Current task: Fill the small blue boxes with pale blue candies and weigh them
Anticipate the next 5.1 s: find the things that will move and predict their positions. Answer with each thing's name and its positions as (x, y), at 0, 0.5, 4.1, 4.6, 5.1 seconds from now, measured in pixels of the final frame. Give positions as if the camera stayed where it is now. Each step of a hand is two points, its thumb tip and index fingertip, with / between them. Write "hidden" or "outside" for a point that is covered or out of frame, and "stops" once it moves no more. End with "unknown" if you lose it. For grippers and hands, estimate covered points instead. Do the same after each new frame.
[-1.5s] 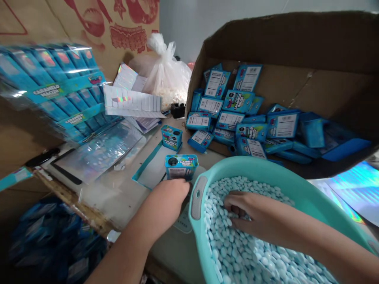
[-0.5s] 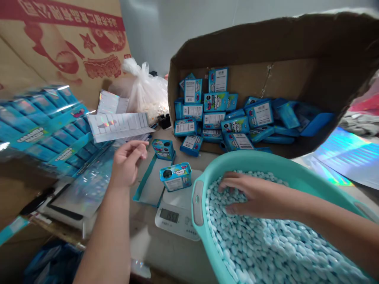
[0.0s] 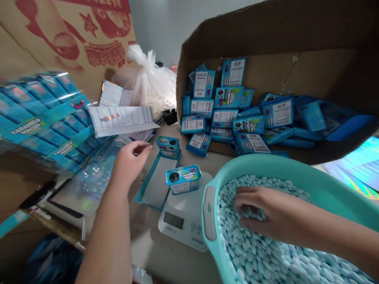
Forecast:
small blue candy box: hidden hidden (267, 179) (258, 176) (256, 173)
left hand: (151, 148)/(150, 147) (158, 159)/(153, 152) (273, 196)/(258, 174) (260, 188)/(249, 171) (264, 187)/(246, 161)
right hand: (241, 218)/(241, 217) (179, 182)/(166, 170) (243, 190)/(228, 187) unknown

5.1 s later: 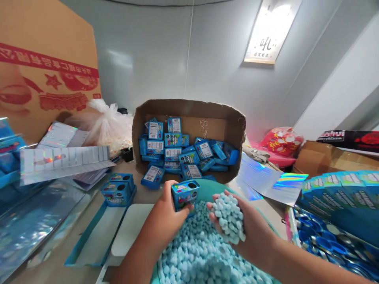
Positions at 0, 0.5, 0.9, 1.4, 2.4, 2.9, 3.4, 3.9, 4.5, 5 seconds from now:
small blue candy box: (185, 195) (197, 214) stops
handful of pale blue candies: (228, 217) (218, 188) (212, 190) (214, 193) (213, 194) (213, 195) (213, 192) stops
left hand: (190, 204)/(179, 187) (196, 231)/(193, 209) (193, 230)/(192, 208) (196, 230)/(194, 211) (200, 227)/(194, 209) (199, 225)/(196, 207) stops
right hand: (220, 194)/(216, 197) (218, 171)/(213, 170) (212, 174)/(207, 177) stops

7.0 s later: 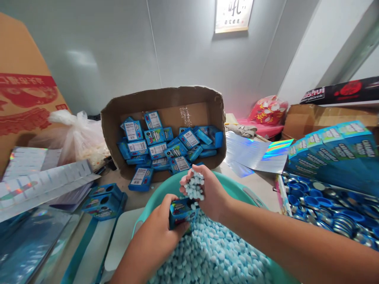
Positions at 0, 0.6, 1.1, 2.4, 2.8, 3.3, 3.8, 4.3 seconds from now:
small blue candy box: (183, 212) (184, 213) (184, 213) (183, 213) (182, 213) (180, 209) (180, 207) (177, 206)
handful of pale blue candies: (195, 187) (191, 188) (191, 189) (190, 195) (190, 195) (189, 193) hidden hidden
left hand: (184, 222)/(181, 202) (185, 223)/(180, 201) (185, 221)/(181, 202) (185, 220)/(180, 202) (182, 218)/(179, 202) (182, 216)/(177, 199) (183, 214)/(178, 196) (180, 212)/(175, 196)
right hand: (192, 166)/(189, 177) (191, 165)/(188, 178) (189, 167)/(187, 182) (182, 169)/(178, 186) (181, 168)/(179, 187) (183, 168)/(180, 187) (183, 170)/(178, 191) (186, 169)/(180, 188)

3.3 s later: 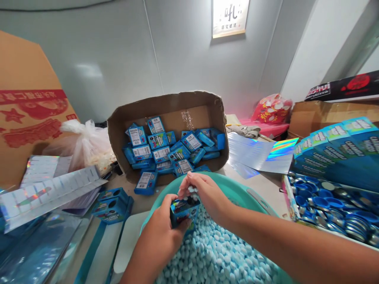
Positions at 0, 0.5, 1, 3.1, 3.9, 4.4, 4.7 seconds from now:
small blue candy box: (185, 211) (184, 209) (181, 209) (165, 195) (168, 196) (168, 197) (171, 203)
pinch of pale blue candies: hidden hidden hidden hidden hidden (190, 230) (190, 210)
left hand: (187, 218)/(181, 202) (187, 216)/(182, 199) (185, 214)/(179, 198) (173, 196)/(158, 187) (177, 198)/(164, 189) (175, 199)/(163, 189) (179, 207)/(171, 192)
right hand: (185, 170)/(183, 189) (185, 173)/(181, 193) (188, 172)/(183, 190) (203, 260)/(191, 240) (209, 243)/(201, 250) (193, 241)/(184, 246) (182, 209)/(180, 209)

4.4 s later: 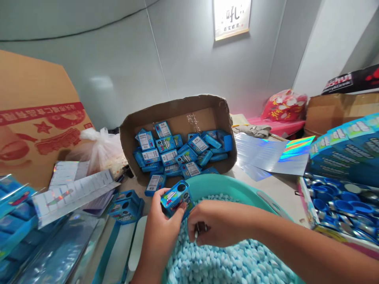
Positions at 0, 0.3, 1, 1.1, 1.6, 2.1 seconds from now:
small blue candy box: (176, 199) (179, 204) (187, 209) stops
pinch of pale blue candies: (198, 231) (197, 211) (197, 191) (197, 190) (198, 192) (203, 191)
left hand: (183, 201)/(171, 191) (187, 209)/(179, 194) (193, 215)/(187, 200) (192, 215)/(186, 200) (191, 216)/(186, 201) (193, 213)/(186, 199)
right hand: (201, 242)/(193, 247) (190, 210)/(188, 210) (196, 196)/(189, 195) (196, 196)/(189, 195) (197, 195)/(188, 197) (194, 192)/(189, 199)

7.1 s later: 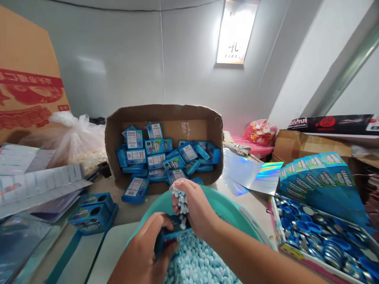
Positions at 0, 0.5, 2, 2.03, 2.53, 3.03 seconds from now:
left hand: (171, 238)/(172, 232) (171, 239)/(174, 229) (173, 233)/(165, 226) (173, 234)/(165, 227) (169, 235)/(158, 226) (172, 240)/(164, 229)
right hand: (176, 184)/(172, 191) (178, 180)/(176, 192) (172, 188)/(174, 201) (172, 188)/(174, 202) (175, 194)/(176, 210) (186, 182)/(185, 199)

